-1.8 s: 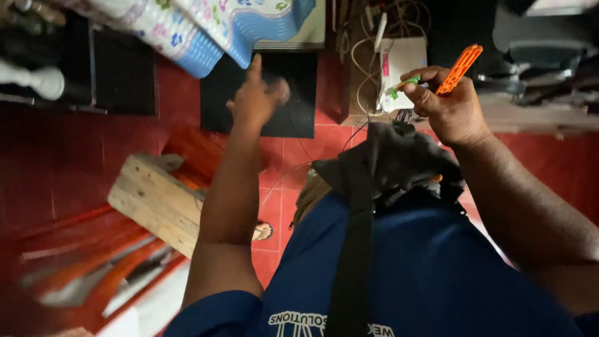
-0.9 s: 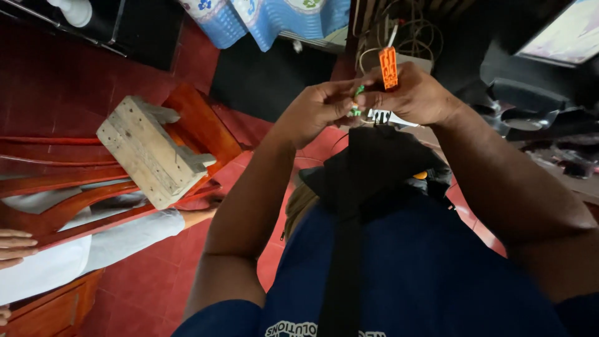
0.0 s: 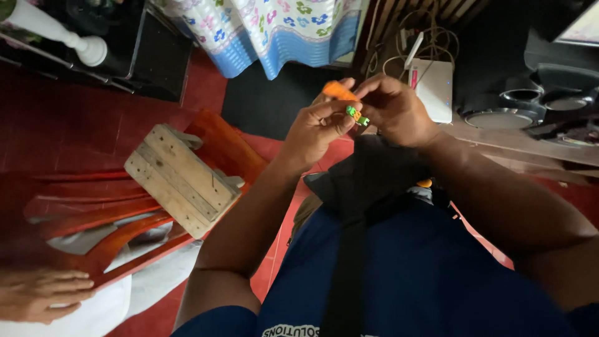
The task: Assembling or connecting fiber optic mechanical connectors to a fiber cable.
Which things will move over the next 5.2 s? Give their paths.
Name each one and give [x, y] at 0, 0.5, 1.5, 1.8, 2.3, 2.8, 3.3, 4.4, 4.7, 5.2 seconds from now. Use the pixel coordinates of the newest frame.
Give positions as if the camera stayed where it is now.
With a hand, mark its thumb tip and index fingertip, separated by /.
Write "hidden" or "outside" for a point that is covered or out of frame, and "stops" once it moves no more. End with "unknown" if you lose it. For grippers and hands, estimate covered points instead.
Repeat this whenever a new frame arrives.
orange plastic fiber length guide: [341, 92] [324, 89] [373, 119] [397, 109] [410, 104] [451, 105] [466, 104] [455, 81] [504, 88] [547, 75]
green and orange fiber connector: [357, 115] [354, 106] [393, 111] [408, 110] [441, 102] [492, 98] [499, 97] [559, 78] outside outside
black fiber cable with orange end clip: [361, 101] [371, 112] [395, 136] [407, 130] [439, 122] [476, 117] [486, 119] [569, 74] outside outside
left hand: [351, 117]/[360, 105] [351, 108]/[355, 94] [377, 127]/[380, 119] [386, 121]/[393, 95] [410, 113]/[417, 95] [455, 116]/[459, 99] [472, 117]/[474, 99] [452, 93]/[455, 87] [483, 89]/[496, 86] [538, 78]/[550, 64]
right hand: [360, 108]/[361, 97] [356, 127]/[358, 101] [398, 133]/[387, 122] [403, 135]/[405, 124] [423, 132]/[433, 116] [470, 128]/[481, 116] [480, 126]/[490, 120] [545, 102]/[548, 102] [598, 125]/[597, 128] [591, 141]/[592, 143]

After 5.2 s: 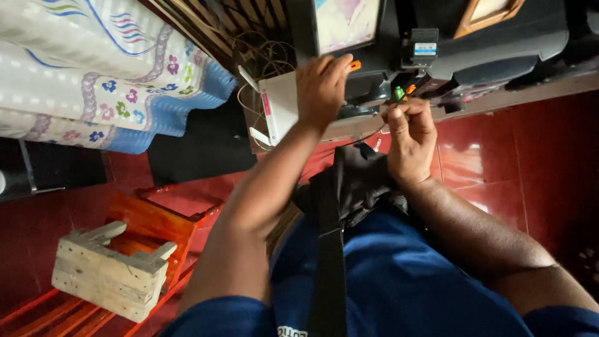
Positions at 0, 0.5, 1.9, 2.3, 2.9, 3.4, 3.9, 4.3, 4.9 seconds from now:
orange plastic fiber length guide: [352, 66] [342, 89] stops
green and orange fiber connector: [399, 94] [290, 107] [219, 195] [223, 200] [178, 185] [189, 164] [119, 151] [123, 138] [139, 196]
black fiber cable with orange end clip: [410, 90] [295, 110] [210, 176] [218, 181] [206, 172] [221, 144] [136, 145] [144, 124] [179, 188]
left hand: [347, 70]/[348, 57] [299, 119]/[289, 113] [214, 198]/[222, 191] [217, 204]/[228, 194] [172, 188]/[187, 180] [138, 187]/[174, 198] [102, 174]/[99, 145] [121, 206]/[123, 178] [135, 199]/[137, 175]
right hand: [395, 111]/[397, 112] [301, 129]/[301, 121] [233, 161]/[222, 161] [225, 181]/[214, 183] [196, 195]/[181, 179] [201, 165]/[199, 158] [122, 154]/[119, 142] [130, 137]/[128, 127] [158, 204]/[145, 190]

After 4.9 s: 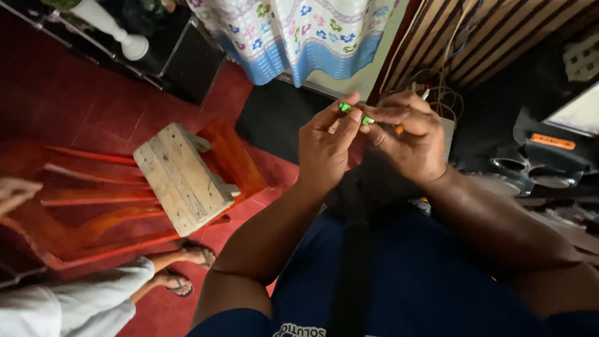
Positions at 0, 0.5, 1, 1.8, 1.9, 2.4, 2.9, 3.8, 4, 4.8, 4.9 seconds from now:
green and orange fiber connector: [355, 113] [358, 110] [346, 93] [356, 50] [361, 52] [367, 53] [373, 51] [387, 58] [389, 60] [398, 69] [398, 70]
black fiber cable with orange end clip: [399, 129] [405, 126] [418, 107] [437, 88] [437, 90] [431, 98] [429, 94] [430, 94] [429, 92] [433, 98] [434, 96]
left hand: [356, 113]/[359, 97] [355, 116]/[364, 102] [336, 101]/[346, 78] [338, 64]/[353, 35] [345, 69]/[358, 39] [353, 70]/[364, 39] [353, 64]/[368, 54] [367, 69]/[384, 53] [371, 71]/[387, 55] [382, 82]/[396, 68] [383, 83]/[397, 69]
right hand: [364, 130]/[371, 112] [388, 132]/[380, 106] [409, 125]/[413, 119] [441, 117]/[464, 110] [441, 116]/[469, 108] [441, 125]/[465, 119] [441, 115]/[460, 117] [439, 119]/[458, 118] [439, 117]/[459, 115] [436, 122]/[459, 118] [442, 124]/[462, 120]

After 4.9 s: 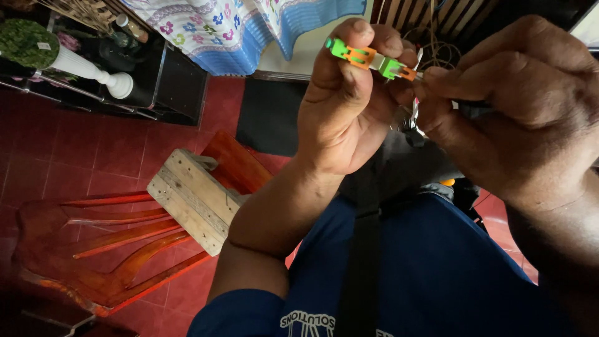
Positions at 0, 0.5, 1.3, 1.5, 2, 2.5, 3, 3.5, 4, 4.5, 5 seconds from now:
green and orange fiber connector: [362, 58] [369, 60] [374, 62] [374, 67] [374, 67] [367, 59] [346, 67] [415, 145] [380, 145] [355, 140] [355, 134]
black fiber cable with orange end clip: [407, 74] [411, 77] [413, 79] [410, 79] [412, 79] [407, 72] [446, 72] [554, 86] [587, 44] [388, 111] [390, 112]
left hand: [350, 75]/[360, 57] [356, 75]/[366, 65] [364, 75]/[378, 59] [363, 81]/[374, 71] [362, 83]/[375, 68] [355, 64]/[369, 49] [347, 63]/[357, 64] [428, 152]/[422, 159] [391, 144]/[397, 138] [390, 125]/[388, 108] [392, 121]/[395, 114]
right hand: [424, 99]/[442, 91] [415, 102]/[440, 88] [422, 110]/[444, 100] [418, 101]/[438, 89] [435, 99]/[452, 89] [416, 98]/[427, 84] [446, 94]/[467, 83] [540, 99]/[538, 99] [579, 48]/[578, 62] [393, 126]/[399, 115] [412, 130]/[408, 117]

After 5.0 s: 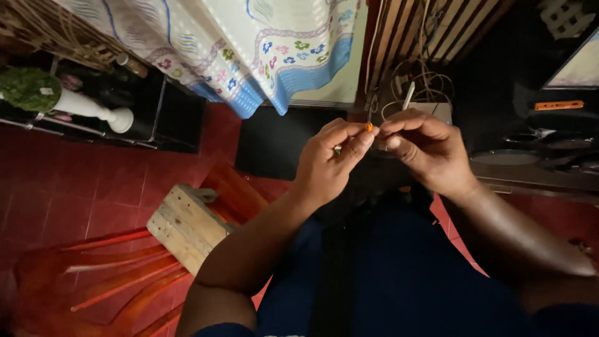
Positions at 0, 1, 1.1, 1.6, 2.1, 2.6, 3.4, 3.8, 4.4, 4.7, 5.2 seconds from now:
green and orange fiber connector: [337, 150] hidden hidden [347, 153] [363, 139] [417, 137] [411, 132] [438, 129] [377, 127] [362, 126] [343, 117]
black fiber cable with orange end clip: [370, 127] [385, 136] [385, 137] [383, 133] [413, 114] [444, 135] [445, 131] [480, 126] [411, 118] [408, 116] [376, 104]
left hand: [371, 136]/[375, 129] [381, 145]/[376, 135] [381, 144]/[377, 136] [383, 141]/[384, 137] [371, 138]/[370, 90] [415, 141]/[423, 100] outside [470, 202]/[497, 183] [371, 134]/[375, 120] [357, 130]/[362, 114] [336, 121]/[339, 102]
right hand: [392, 144]/[388, 132] [389, 149]/[395, 131] [391, 148]/[394, 132] [387, 161]/[390, 130] [399, 149]/[397, 137] [413, 154]/[415, 140] [418, 151]/[420, 142] [447, 143]/[448, 137] [384, 146]/[380, 135] [379, 141]/[377, 124] [386, 124]/[370, 111]

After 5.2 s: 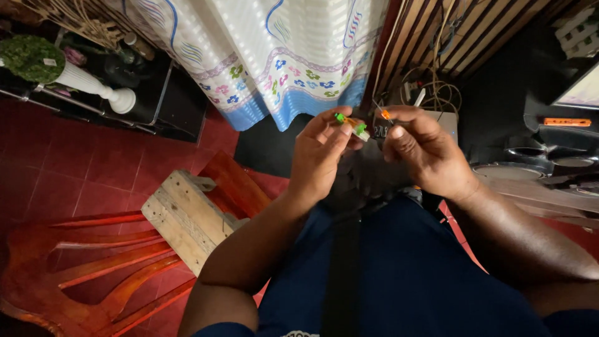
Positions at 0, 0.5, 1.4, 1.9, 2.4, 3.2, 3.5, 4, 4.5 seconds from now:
green and orange fiber connector: [352, 125] [348, 125] [333, 132] [332, 131] [335, 125] [330, 127] [313, 121] [308, 120] [309, 119]
black fiber cable with orange end clip: [386, 115] [386, 140] [372, 134] [380, 126] [358, 128] [354, 139] [365, 130] [361, 131] [364, 126]
left hand: [344, 128]/[349, 110] [337, 132]/[336, 97] [331, 139]/[327, 115] [327, 139]/[322, 116] [330, 133]/[329, 99] [333, 138]/[324, 112] [313, 132]/[305, 105] [313, 131]/[301, 107] [312, 130]/[299, 106]
right hand: [393, 136]/[379, 122] [391, 153]/[387, 142] [374, 149]/[376, 136] [381, 144]/[381, 131] [363, 142]/[362, 129] [357, 151]/[358, 139] [368, 142]/[370, 131] [365, 145]/[369, 136] [368, 137]/[370, 126]

